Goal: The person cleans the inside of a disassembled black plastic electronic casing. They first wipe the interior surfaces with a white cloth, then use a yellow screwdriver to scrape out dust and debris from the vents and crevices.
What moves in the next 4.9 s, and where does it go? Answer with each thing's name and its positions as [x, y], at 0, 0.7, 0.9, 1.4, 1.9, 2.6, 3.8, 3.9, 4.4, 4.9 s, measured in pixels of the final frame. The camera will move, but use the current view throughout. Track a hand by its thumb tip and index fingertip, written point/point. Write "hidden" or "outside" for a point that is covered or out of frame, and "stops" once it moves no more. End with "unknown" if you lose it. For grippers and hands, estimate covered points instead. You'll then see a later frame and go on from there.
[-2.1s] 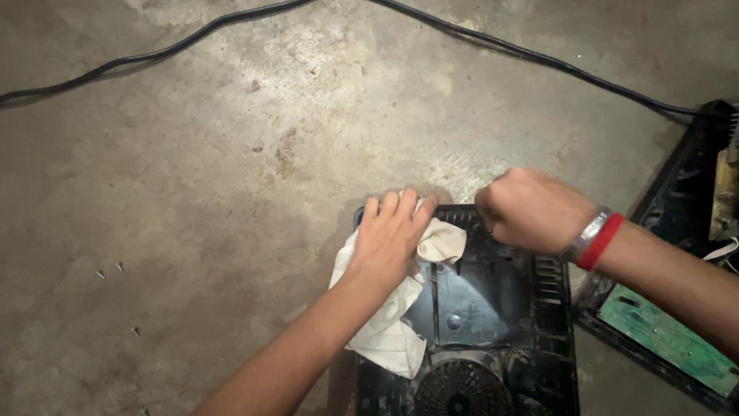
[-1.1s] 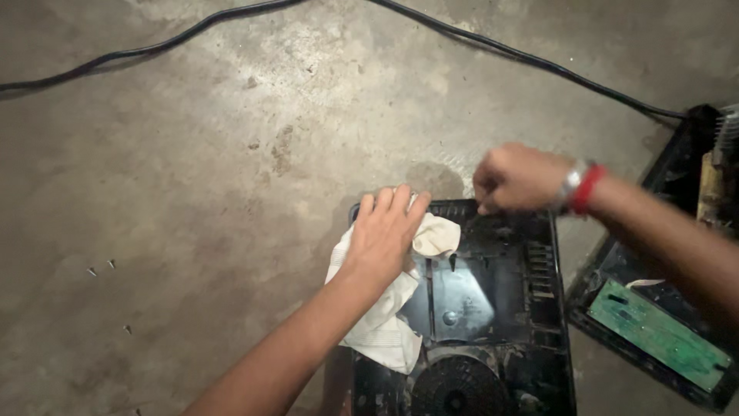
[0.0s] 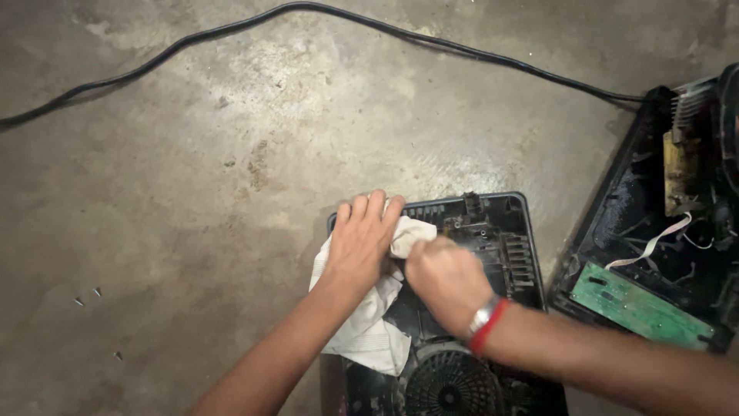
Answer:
yellow screwdriver: hidden hidden [446, 252] [476, 237] [521, 236] [465, 245] [459, 248] [463, 239] [452, 240] [449, 254]
black plastic casing with fan grille: [445, 335] [445, 337] [443, 334] [439, 336] [437, 329] [436, 323] [443, 328] stops
left hand: [386, 250]/[398, 201] [387, 254]/[397, 206] [386, 266]/[394, 206] [381, 267]/[390, 206] [369, 245]/[388, 201] [367, 248]/[389, 200] [372, 251]/[387, 200] [378, 254]/[387, 199] stops
right hand: [432, 262]/[432, 262] [443, 236]/[441, 234] [442, 275]/[442, 279] [470, 252]/[469, 239] [519, 249]/[523, 241] [479, 270]/[472, 249] [476, 282]/[465, 248] [476, 275]/[466, 244] [463, 265]/[462, 253] [465, 272]/[459, 258]

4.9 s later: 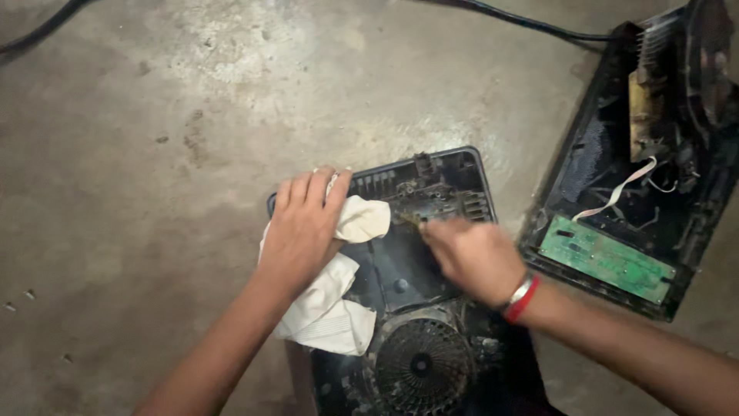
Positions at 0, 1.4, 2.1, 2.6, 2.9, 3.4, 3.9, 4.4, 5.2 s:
yellow screwdriver: [416, 223] [432, 250] [447, 226] [431, 235] [448, 222] [443, 235] [440, 224] [432, 240] [539, 221]
left hand: [336, 233]/[344, 173] [342, 242]/[347, 172] [330, 237]/[343, 175] [334, 238]/[343, 175] [336, 242]/[346, 176] [333, 238]/[352, 173] [334, 242]/[355, 176] [339, 244]/[359, 176] [333, 243]/[351, 173]
right hand: [433, 241]/[426, 227] [424, 245]/[429, 231] [433, 229]/[445, 225] [421, 240]/[435, 237] [438, 227]/[444, 219] [422, 230]/[430, 220] [427, 226]/[432, 222] [418, 234]/[422, 229] [532, 202]/[528, 219]

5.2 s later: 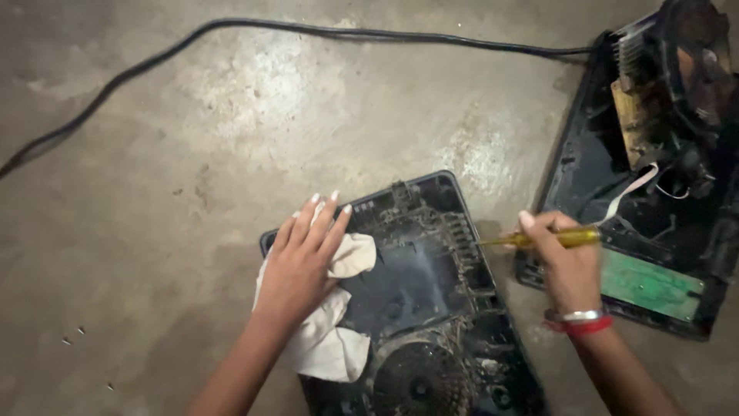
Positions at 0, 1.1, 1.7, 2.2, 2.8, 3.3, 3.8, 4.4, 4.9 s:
yellow screwdriver: [537, 239] [469, 252] [501, 255] [508, 238] [531, 210] [530, 223] [525, 224] [527, 224] [501, 193]
left hand: [338, 272]/[346, 208] [333, 279]/[342, 215] [324, 281]/[339, 214] stops
right hand: [527, 220]/[527, 237] [447, 250]/[471, 236] [493, 257]/[524, 244] [520, 231]/[521, 227] [522, 212]/[539, 192] [543, 225]/[545, 186] [543, 228]/[540, 183] [545, 219]/[539, 187] [494, 184]/[514, 174]

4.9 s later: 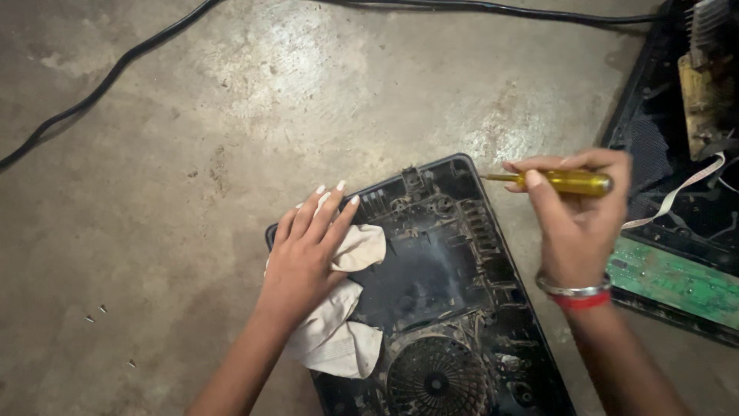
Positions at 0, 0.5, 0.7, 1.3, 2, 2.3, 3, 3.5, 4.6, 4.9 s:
white cloth: [333, 307] [334, 307] [337, 308] [337, 309] [337, 309] [337, 310] [337, 310] [335, 309] [306, 321] [324, 316]
yellow screwdriver: [545, 180] [533, 151] [518, 143] [542, 138] [538, 150] [525, 135] [515, 119] [485, 119] [482, 230] [447, 235]
left hand: [347, 271]/[355, 203] [346, 273]/[354, 202] [347, 278]/[355, 202] [348, 275]/[357, 203] [346, 276]/[355, 204] [348, 277]/[357, 205] [352, 278]/[357, 203] [339, 265]/[358, 202] [231, 263]/[244, 259] [333, 248]/[271, 208]
right hand: [537, 169]/[564, 157] [521, 148]/[562, 125] [506, 143]/[539, 110] [541, 148]/[586, 81] [530, 163]/[577, 88] [532, 124]/[572, 76] [501, 116]/[541, 77] [472, 134]/[485, 97] [464, 237]/[472, 233] [436, 236]/[437, 232]

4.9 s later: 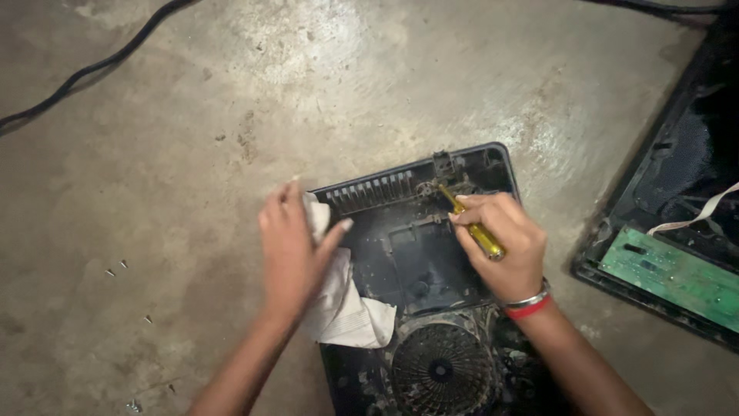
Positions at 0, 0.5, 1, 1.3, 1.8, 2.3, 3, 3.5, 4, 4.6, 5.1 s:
white cloth: [337, 289] [336, 289] [335, 289] [336, 289] [336, 289] [336, 290] [336, 290] [320, 290] [321, 322] stops
yellow screwdriver: [470, 221] [462, 223] [483, 191] [431, 236] [416, 240] [461, 198] [446, 199] [491, 208] [471, 192] [510, 181] [539, 184]
left hand: [352, 224]/[294, 177] [346, 243]/[307, 180] [347, 243]/[307, 181] [345, 242]/[305, 180] [346, 242]/[305, 179] [346, 243]/[305, 179] [346, 246]/[309, 181] [290, 247]/[322, 204] [366, 179]/[384, 205] [311, 187]/[302, 164] [298, 205]/[297, 209]
right hand: [458, 221]/[460, 216] [455, 231]/[459, 226] [461, 194]/[473, 191] [421, 240]/[426, 231] [404, 236]/[412, 230] [450, 200]/[451, 191] [432, 192]/[445, 199] [493, 222]/[511, 205] [468, 209]/[495, 197] [508, 190]/[528, 176] [549, 181]/[548, 177]

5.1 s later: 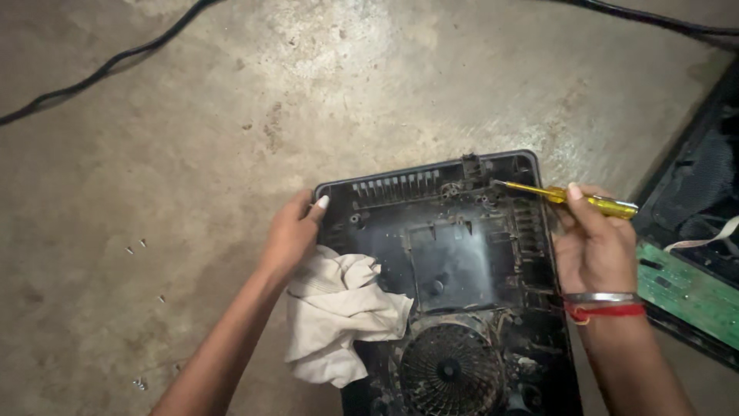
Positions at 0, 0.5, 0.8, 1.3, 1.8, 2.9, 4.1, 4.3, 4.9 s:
white cloth: [338, 312] [361, 328] [278, 325] [283, 305] [273, 288] [273, 288] [273, 288] [260, 306] [201, 340]
yellow screwdriver: [566, 196] [592, 191] [523, 200] [433, 234] [394, 264] [386, 287] [411, 250] [364, 247] [298, 232]
black plastic casing with fan grille: [445, 310] [453, 317] [437, 321] [437, 321] [418, 290] [394, 284] [382, 284] stops
left hand: [324, 202]/[321, 206] [366, 312]/[349, 262] [256, 294]/[273, 294] [297, 264]/[285, 226] [343, 209]/[344, 218] [337, 211]/[334, 212] [336, 222]/[333, 232] [322, 277]/[325, 283] [278, 243]/[320, 237]
right hand: [576, 193]/[576, 190] [596, 186]/[609, 185] [521, 198]/[533, 190] [444, 241]/[440, 233] [399, 276]/[388, 254] [389, 296]/[381, 280] [425, 255]/[413, 224] [375, 247]/[361, 211] [321, 254]/[315, 238]

